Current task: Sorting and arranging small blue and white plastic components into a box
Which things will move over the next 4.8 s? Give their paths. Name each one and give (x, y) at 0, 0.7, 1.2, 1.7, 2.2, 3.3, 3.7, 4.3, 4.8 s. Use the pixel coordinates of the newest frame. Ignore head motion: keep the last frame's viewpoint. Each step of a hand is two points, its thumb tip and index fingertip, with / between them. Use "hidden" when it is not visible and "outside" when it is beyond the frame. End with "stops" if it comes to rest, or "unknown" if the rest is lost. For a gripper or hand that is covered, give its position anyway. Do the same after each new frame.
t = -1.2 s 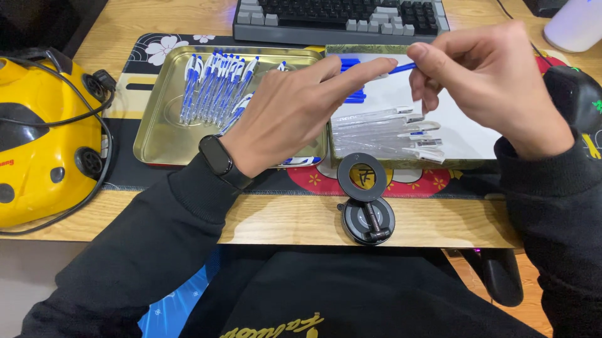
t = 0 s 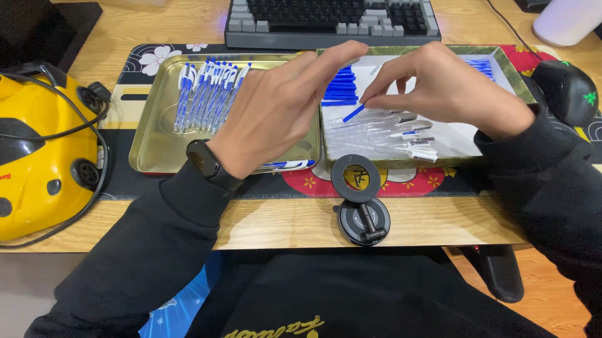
short blue plastic pen tube: (354, 114) (336, 107) (333, 112) (339, 111) stops
left hand: (325, 76)/(356, 45) (324, 78)/(352, 45) (323, 77)/(353, 47) (329, 77)/(351, 48) (327, 77)/(352, 47) (329, 78)/(356, 49) (328, 79)/(353, 50) (328, 83)/(353, 53) (332, 98)/(330, 89)
right hand: (366, 106)/(365, 106) (347, 116)/(356, 107) (337, 121)/(349, 113) (359, 91)/(361, 90) (401, 77)/(395, 64) (416, 92)/(408, 92) (463, 121)/(456, 118) (509, 142)/(502, 147) (369, 96)/(355, 73)

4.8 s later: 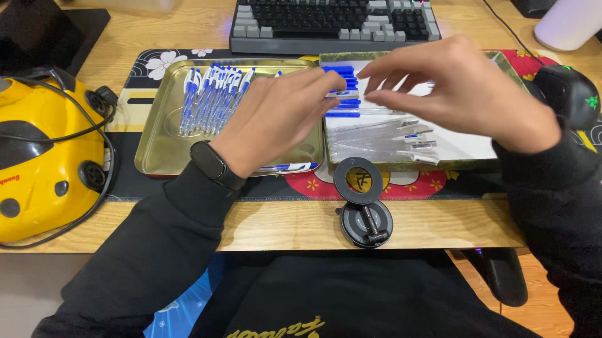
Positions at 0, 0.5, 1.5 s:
clear pen barrel with white clip: (339, 94) (317, 88) hidden
left hand: (335, 101)/(334, 93) (325, 91)/(346, 93) (322, 95)/(350, 77)
right hand: (372, 99)/(358, 77) (355, 120)/(358, 116) (506, 60)/(509, 56)

